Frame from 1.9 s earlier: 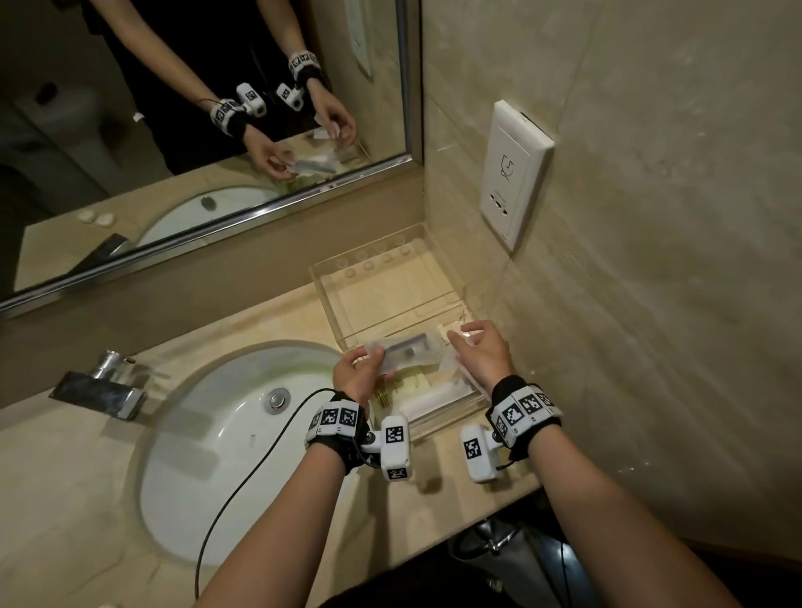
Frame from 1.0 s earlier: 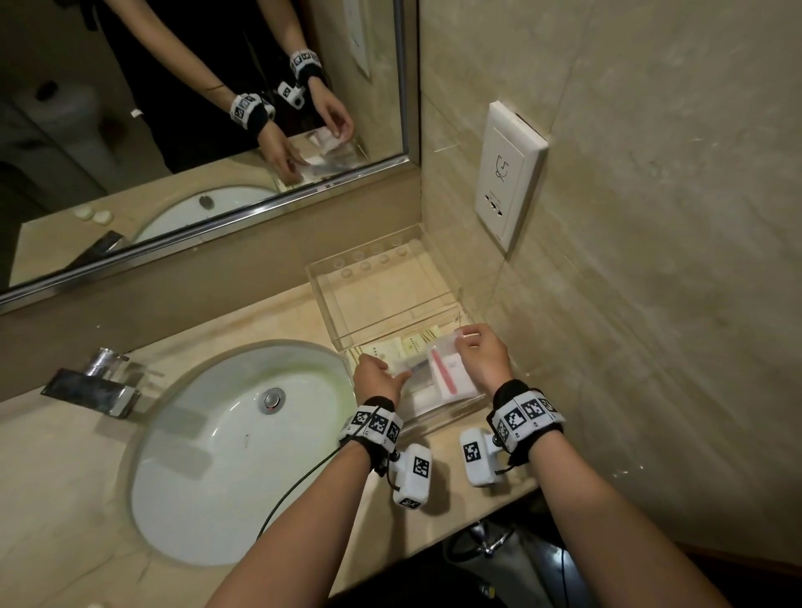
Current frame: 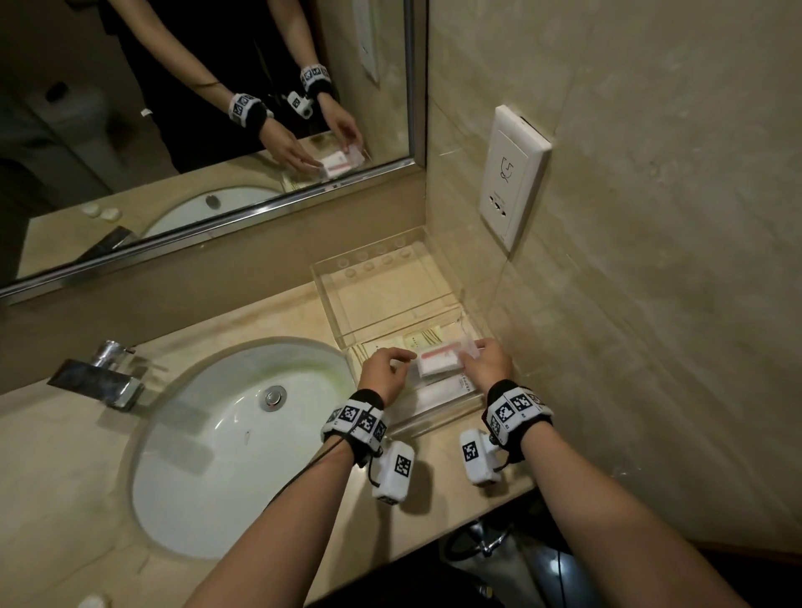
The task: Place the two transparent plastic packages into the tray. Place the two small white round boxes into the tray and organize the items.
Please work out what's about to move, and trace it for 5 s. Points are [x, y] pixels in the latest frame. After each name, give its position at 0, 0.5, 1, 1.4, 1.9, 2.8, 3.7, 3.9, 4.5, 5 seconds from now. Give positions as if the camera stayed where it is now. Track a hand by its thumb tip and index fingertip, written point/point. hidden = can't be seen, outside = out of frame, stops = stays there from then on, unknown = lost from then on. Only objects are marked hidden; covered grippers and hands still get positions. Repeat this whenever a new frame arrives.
small white round box: hidden hidden hidden hidden hidden outside outside outside [217, 429] [355, 368]
small white round box: [93, 603] [93, 603] [93, 603] [93, 603] [93, 603] [93, 603] outside [81, 580] [289, 394] [420, 345]
left hand: [406, 363]/[416, 358] [422, 374]/[431, 367] [403, 369]/[410, 360] [411, 375]/[418, 365] [392, 374]/[384, 350] [134, 503]/[141, 496] outside outside [254, 436]/[235, 416] [371, 384]/[358, 360]
right hand: [461, 355]/[469, 348] [455, 361]/[456, 334] [442, 366]/[445, 339] [430, 365]/[434, 340] [435, 361]/[439, 334] [175, 445]/[177, 434] outside outside/[65, 584] [271, 421]/[284, 383] [409, 354]/[417, 337]

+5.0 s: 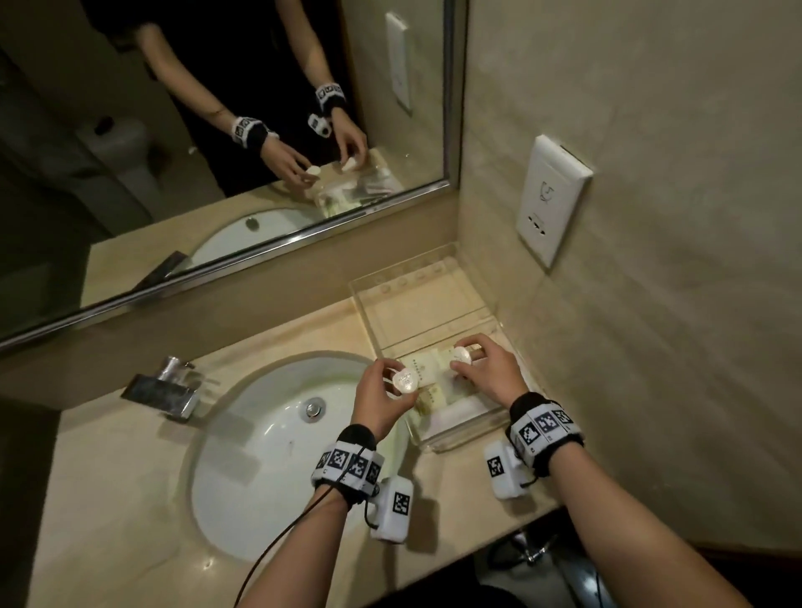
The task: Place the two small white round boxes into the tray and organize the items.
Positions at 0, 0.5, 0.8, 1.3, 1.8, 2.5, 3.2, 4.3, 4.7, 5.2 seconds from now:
small white round box: [405, 380] [418, 367] [420, 368] [433, 358] [453, 342] [473, 341] [481, 339] [471, 343] stops
small white round box: [461, 357] [492, 337] stops
left hand: [417, 396]/[404, 373] [429, 384]/[418, 361] [432, 384]/[422, 362] [443, 371]/[433, 351] [458, 354]/[459, 336] [463, 352]/[467, 337] [476, 354]/[476, 339] [422, 372]/[423, 355] [420, 389]/[424, 365] [429, 384]/[428, 363]
right hand: [451, 366]/[458, 350] [491, 340]/[489, 333] [495, 339]/[497, 328] [503, 345]/[490, 331] [456, 338]/[461, 334] [491, 340]/[489, 332] [493, 348]/[491, 327] [470, 363]/[466, 353] [442, 396]/[445, 368] [451, 394]/[453, 376]

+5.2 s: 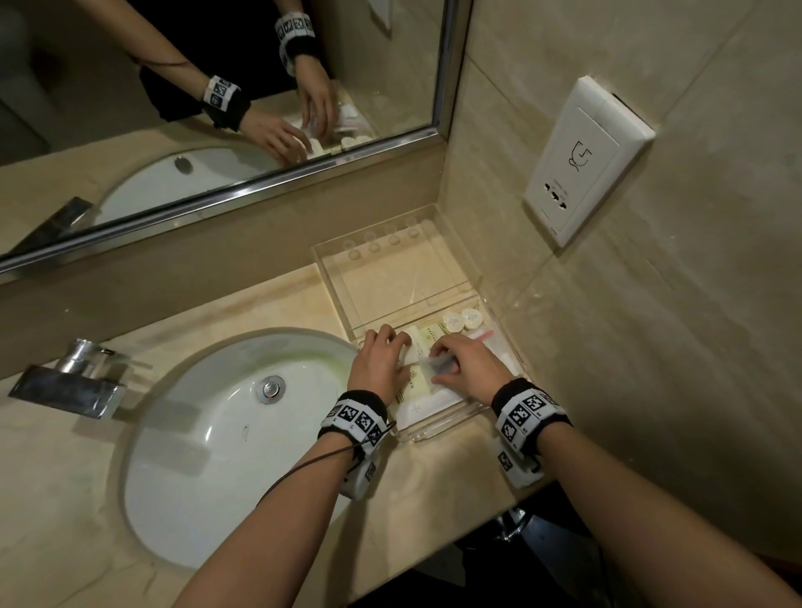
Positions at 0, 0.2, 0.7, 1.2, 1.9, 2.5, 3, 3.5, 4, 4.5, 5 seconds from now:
clear plastic package with dark item: [436, 364] [438, 364] [435, 364] [444, 370] [452, 367] [448, 369] stops
clear package with white pads and red strip: [484, 341] [484, 341] [484, 341] [471, 352] [478, 349] [476, 351] [468, 354] stops
left hand: [407, 369]/[406, 345] [407, 368]/[406, 344] [417, 364]/[410, 348] [421, 364]/[420, 350] [448, 373]/[454, 353] [425, 369]/[429, 355] [418, 413]/[418, 400] [414, 390]/[409, 382] [402, 394]/[413, 383] [398, 381]/[399, 360] [401, 372]/[410, 346]
right hand: [433, 381]/[436, 360] [436, 382]/[437, 363] [437, 372]/[438, 354] [464, 365]/[469, 342] [479, 361]/[486, 322] [479, 366]/[476, 351] [486, 387]/[486, 375] [447, 330]/[459, 318] [444, 339]/[454, 327] [438, 357]/[447, 344] [449, 327]/[462, 316]

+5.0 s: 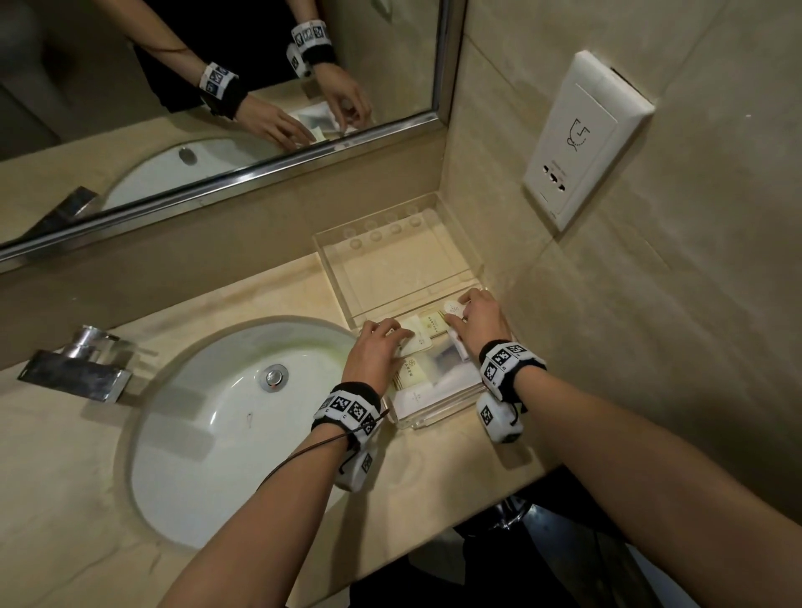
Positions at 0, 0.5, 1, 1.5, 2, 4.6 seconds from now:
clear acrylic toiletry tray: [439, 356] [439, 356] [439, 356] [438, 355] [434, 340] [396, 254]
left hand: [401, 360]/[410, 334] [402, 360]/[396, 355] [404, 390]/[398, 385] [387, 398]/[378, 382] [379, 378]/[379, 361] [359, 321]/[368, 311]
right hand: [450, 315]/[463, 305] [476, 342]/[483, 329] [487, 366]/[497, 368] [495, 376]/[499, 379] [492, 361]/[496, 354] [458, 284]/[455, 281]

